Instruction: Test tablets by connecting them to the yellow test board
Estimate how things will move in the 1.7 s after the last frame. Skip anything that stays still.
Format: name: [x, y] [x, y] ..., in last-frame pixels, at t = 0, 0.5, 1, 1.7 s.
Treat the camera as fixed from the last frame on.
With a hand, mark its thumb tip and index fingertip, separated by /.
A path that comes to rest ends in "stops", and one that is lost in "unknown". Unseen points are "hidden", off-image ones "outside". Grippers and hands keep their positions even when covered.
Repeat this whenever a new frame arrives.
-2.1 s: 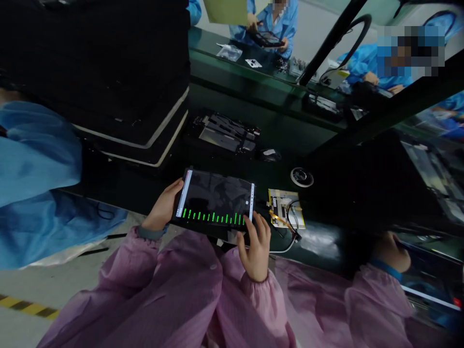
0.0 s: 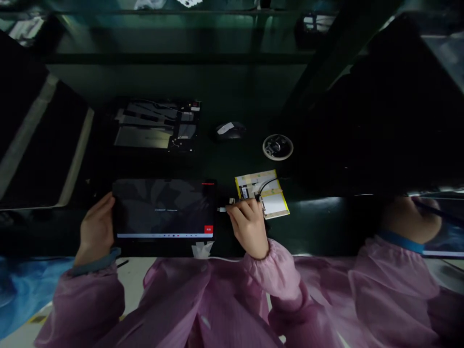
white test cable: hidden hidden [230, 272] [211, 270]
right hand: [231, 211]/[225, 209] [227, 205]/[221, 207] [224, 205]/[220, 201] [225, 203]/[220, 201]

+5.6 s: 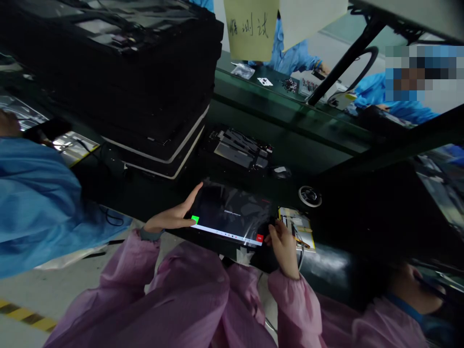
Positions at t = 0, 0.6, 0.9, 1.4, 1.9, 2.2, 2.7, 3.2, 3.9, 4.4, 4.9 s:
black tablet with open back: [231, 214] [231, 214] [231, 215] [230, 214] [230, 215] [229, 216] [225, 217] stops
white test cable: [302, 253] [300, 253] [300, 263] [273, 287] [273, 287] [273, 287] [273, 287] [273, 287] [297, 287] [293, 286] [279, 281]
left hand: [199, 221]/[201, 183] [200, 193]/[202, 196] [200, 195]/[197, 202] [199, 194]/[197, 201] unknown
right hand: [270, 224]/[270, 221] [274, 219]/[271, 224] [278, 218]/[272, 219] [237, 250]/[238, 234] [275, 226]/[271, 221] [271, 225]/[269, 224] [331, 255]/[326, 251] [300, 238]/[297, 235] [328, 272]/[319, 271] [316, 248]/[308, 244] [299, 227]/[293, 219]

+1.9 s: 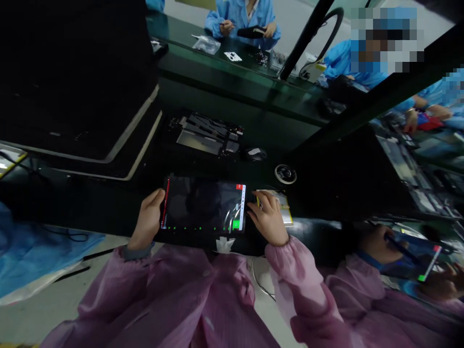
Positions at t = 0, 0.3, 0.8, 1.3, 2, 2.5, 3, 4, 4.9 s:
black tablet with open back: [205, 206] [205, 207] [201, 209] [199, 210] [202, 208] [201, 210] [199, 209] [227, 223] [227, 223]
white test cable: [255, 271] [255, 271] [255, 271] [255, 271] [281, 265] [282, 268] [289, 269] stops
right hand: [251, 209]/[247, 204] [249, 208]/[246, 208] [306, 225]/[302, 223] [278, 215]/[275, 213] [303, 242]/[296, 241] [291, 222]/[285, 220] [276, 205]/[271, 198] [281, 234]/[277, 231] [277, 233]/[270, 235]

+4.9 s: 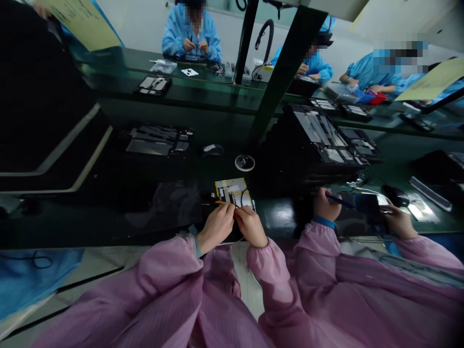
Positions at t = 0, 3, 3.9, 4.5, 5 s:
black tablet with open back: [165, 206] [157, 201] [155, 205] [156, 206] [159, 199]
left hand: [229, 216]/[235, 216] [122, 212]/[127, 202] [123, 206]/[119, 194] [125, 215]/[120, 202] [123, 216]/[125, 201]
right hand: [235, 214]/[230, 218] [209, 211]/[208, 207] [233, 201]/[229, 197] [194, 212]/[194, 199] [188, 212]/[189, 199]

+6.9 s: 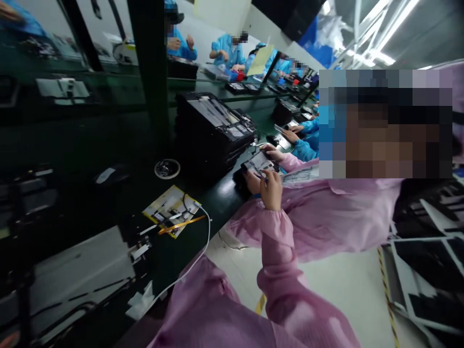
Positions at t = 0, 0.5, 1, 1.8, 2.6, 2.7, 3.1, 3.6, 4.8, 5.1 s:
black tablet with open back: [76, 276] [76, 276] [76, 276] [76, 276] [76, 276] [76, 276] [76, 276] [65, 285] hidden hidden
blue pen: [261, 175] [230, 211] [160, 294] [154, 254] [143, 270] [146, 273] [173, 272] [226, 188] hidden hidden
right hand: [262, 179]/[259, 174] [260, 176]/[258, 180] [194, 276]/[178, 276] [149, 250]/[150, 256] [134, 268]/[143, 278] [133, 275]/[144, 284] [157, 269]/[137, 291] [223, 189]/[227, 185] [60, 108]/[65, 111] [51, 120]/[61, 121]

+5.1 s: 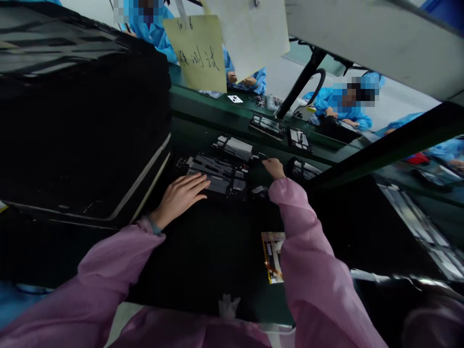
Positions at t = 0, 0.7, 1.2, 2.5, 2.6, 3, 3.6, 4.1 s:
black tablet with open back: [215, 176] [215, 176] [209, 272] [204, 277] [205, 273] [174, 296] [189, 270] [189, 275]
left hand: [205, 196]/[211, 184] [216, 192]/[218, 185] [208, 290]/[213, 265] [167, 243]/[180, 240] [159, 252]/[173, 241] [105, 267]/[131, 234] [145, 257]/[151, 240] [153, 308]/[154, 265]
right hand: [264, 154]/[263, 154] [245, 174]/[246, 180] [251, 273]/[244, 260] [181, 272]/[198, 245] [166, 260]/[173, 244] [200, 265]/[185, 253] [244, 247]/[239, 236] [242, 255]/[234, 244]

